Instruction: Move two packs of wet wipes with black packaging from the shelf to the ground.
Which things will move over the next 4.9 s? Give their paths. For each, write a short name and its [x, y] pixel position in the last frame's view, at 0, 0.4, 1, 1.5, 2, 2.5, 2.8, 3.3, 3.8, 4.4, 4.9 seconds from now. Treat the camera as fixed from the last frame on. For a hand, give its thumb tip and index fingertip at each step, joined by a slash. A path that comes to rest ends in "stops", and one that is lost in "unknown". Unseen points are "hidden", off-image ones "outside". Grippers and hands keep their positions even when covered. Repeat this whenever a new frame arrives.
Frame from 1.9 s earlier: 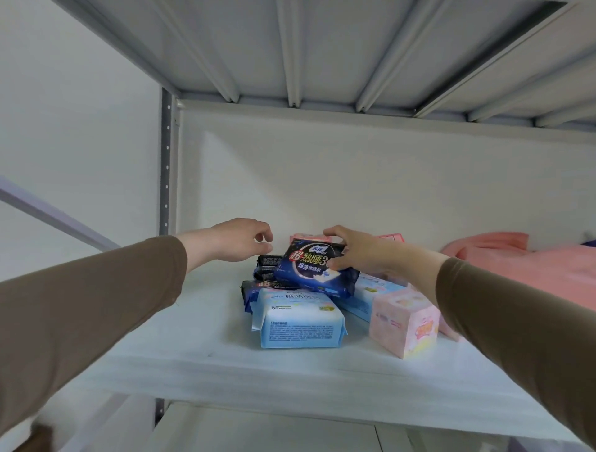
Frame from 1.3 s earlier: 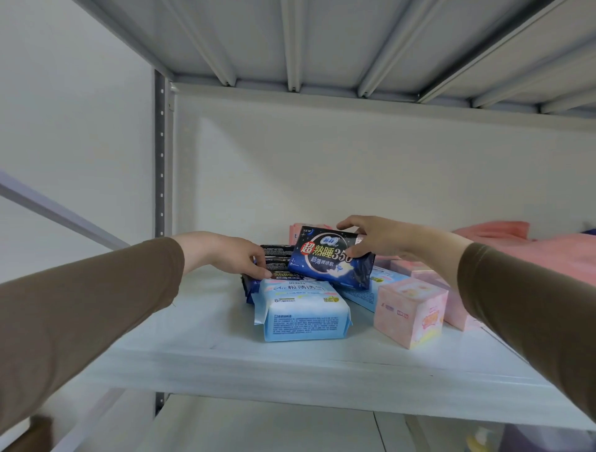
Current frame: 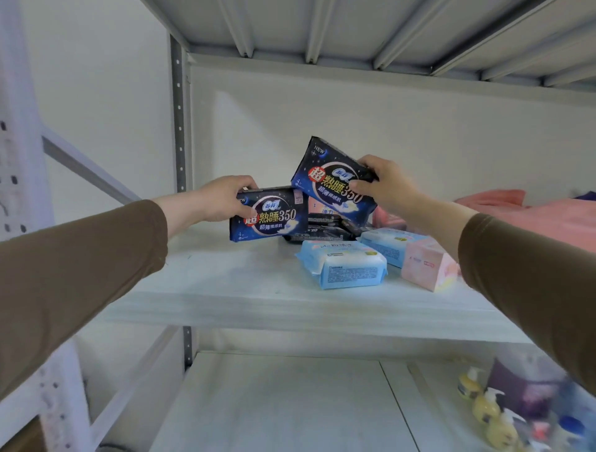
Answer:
black wet wipes pack: [335, 184] [350, 204] [426, 439] outside outside outside outside outside outside outside outside
black wet wipes pack with pink sticker: [269, 214] [246, 222] [203, 439] outside outside outside outside outside outside outside outside
left hand: [253, 215]/[254, 200] [227, 226]/[230, 204] outside/[177, 399] outside outside outside outside outside outside outside outside
right hand: [350, 184]/[352, 175] [367, 204]/[364, 191] [451, 428]/[446, 396] outside outside outside outside outside outside outside outside

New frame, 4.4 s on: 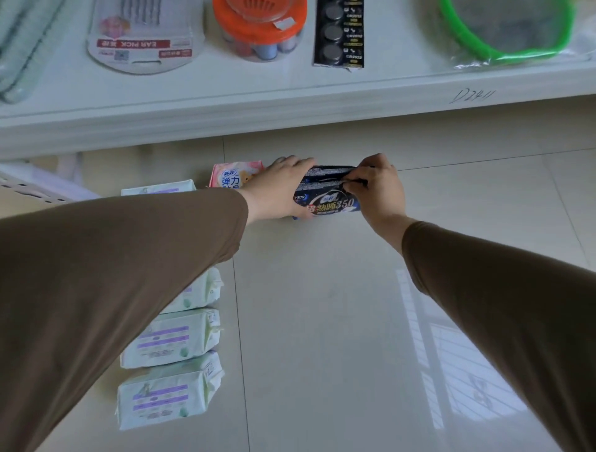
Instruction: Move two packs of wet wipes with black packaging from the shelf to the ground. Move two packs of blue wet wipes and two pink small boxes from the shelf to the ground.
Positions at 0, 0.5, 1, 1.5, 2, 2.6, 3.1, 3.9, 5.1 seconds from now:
black wet wipes pack: [328, 171] [320, 167] [323, 168] [322, 170] [322, 171] [316, 171] [320, 169] [324, 173] hidden
black wet wipes pack with pink sticker: [327, 197] [314, 194] [316, 196] [315, 196] [315, 200] [308, 197] [312, 197] [315, 199] hidden
left hand: [313, 215]/[313, 161] [287, 190]/[297, 167] [287, 194]/[294, 167] [289, 195]/[292, 163] [286, 186]/[293, 172] [290, 204]/[289, 172] [291, 205]/[286, 172] [294, 208]/[287, 167] unknown
right hand: [347, 183]/[345, 180] [342, 187]/[338, 168] [340, 186]/[335, 164] [339, 186]/[333, 164] [339, 183]/[334, 166] [331, 202]/[330, 167] [332, 205]/[334, 161] [333, 207]/[340, 153] unknown

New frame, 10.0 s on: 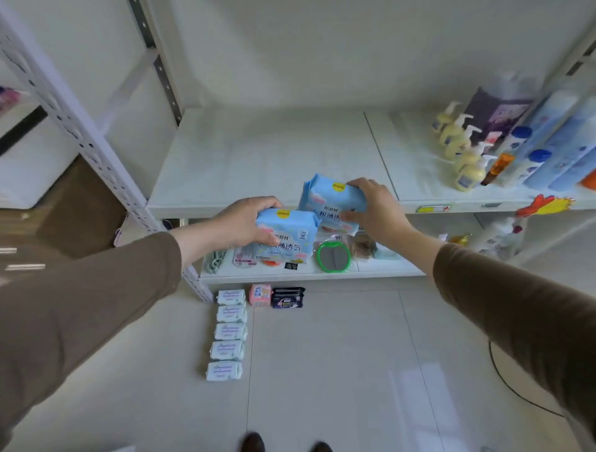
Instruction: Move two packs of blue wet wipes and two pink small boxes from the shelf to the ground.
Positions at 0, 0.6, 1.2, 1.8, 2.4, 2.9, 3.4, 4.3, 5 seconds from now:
light blue wet wipes pack: [285, 235] [311, 309] [326, 319] [324, 311] [320, 304] stops
light blue wet wipes pack: [333, 204] [327, 282] [337, 297] [324, 298] stops
left hand: [278, 244]/[283, 219] [302, 314]/[308, 300] [317, 324]/[321, 314] [317, 315]/[318, 307] [313, 309]/[313, 298] [313, 308]/[313, 298] [313, 315]/[311, 303] [325, 282]/[324, 248] outside
right hand: [343, 218]/[348, 191] [338, 293]/[339, 279] [345, 305]/[343, 293] [329, 298]/[326, 289] [328, 292]/[321, 283] [327, 292]/[324, 283] [327, 296]/[327, 287] [363, 282]/[362, 255] outside

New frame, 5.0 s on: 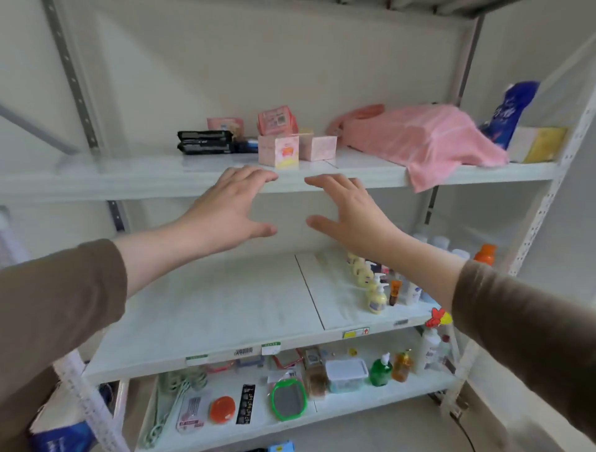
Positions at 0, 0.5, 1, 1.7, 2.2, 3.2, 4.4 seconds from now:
small pink box: [278, 151] [278, 151] [278, 151] [283, 148] [282, 148] [326, 223] outside
small pink box: [319, 147] [319, 147] [319, 147] [329, 146] [328, 149] [377, 219] [355, 427]
left hand: [278, 228]/[277, 172] [295, 125]/[288, 101] [287, 122]/[284, 115] [291, 139]/[289, 134] [281, 154]/[269, 137] [314, 236]/[306, 208] outside/[309, 450]
right hand: [309, 216]/[309, 177] [333, 117]/[330, 103] [327, 117]/[324, 116] [331, 148]/[331, 135] [340, 154]/[328, 139] [396, 218]/[378, 196] [358, 436]/[359, 414]

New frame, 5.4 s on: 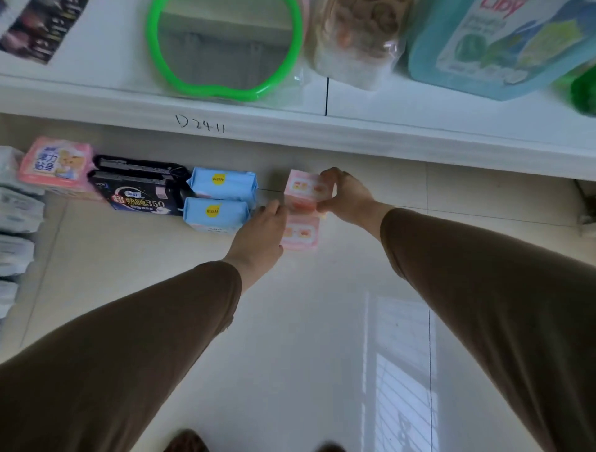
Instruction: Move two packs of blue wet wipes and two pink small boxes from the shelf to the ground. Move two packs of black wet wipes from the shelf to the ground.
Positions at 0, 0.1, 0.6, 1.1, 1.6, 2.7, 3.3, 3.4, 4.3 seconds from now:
small pink box: [299, 232] [298, 228] [294, 222] [294, 220] [288, 242] [288, 242] hidden hidden hidden
small pink box: [306, 189] [302, 188] [295, 187] [292, 191] [294, 192] [294, 192] hidden hidden hidden
left hand: [273, 243]/[284, 219] [274, 236]/[283, 211] [280, 233]/[277, 205] [282, 234]/[276, 202] [278, 247]/[276, 195] unknown
right hand: [319, 208]/[322, 181] [314, 205]/[316, 177] [311, 205]/[307, 175] [318, 196]/[305, 176] [333, 217]/[319, 177] unknown

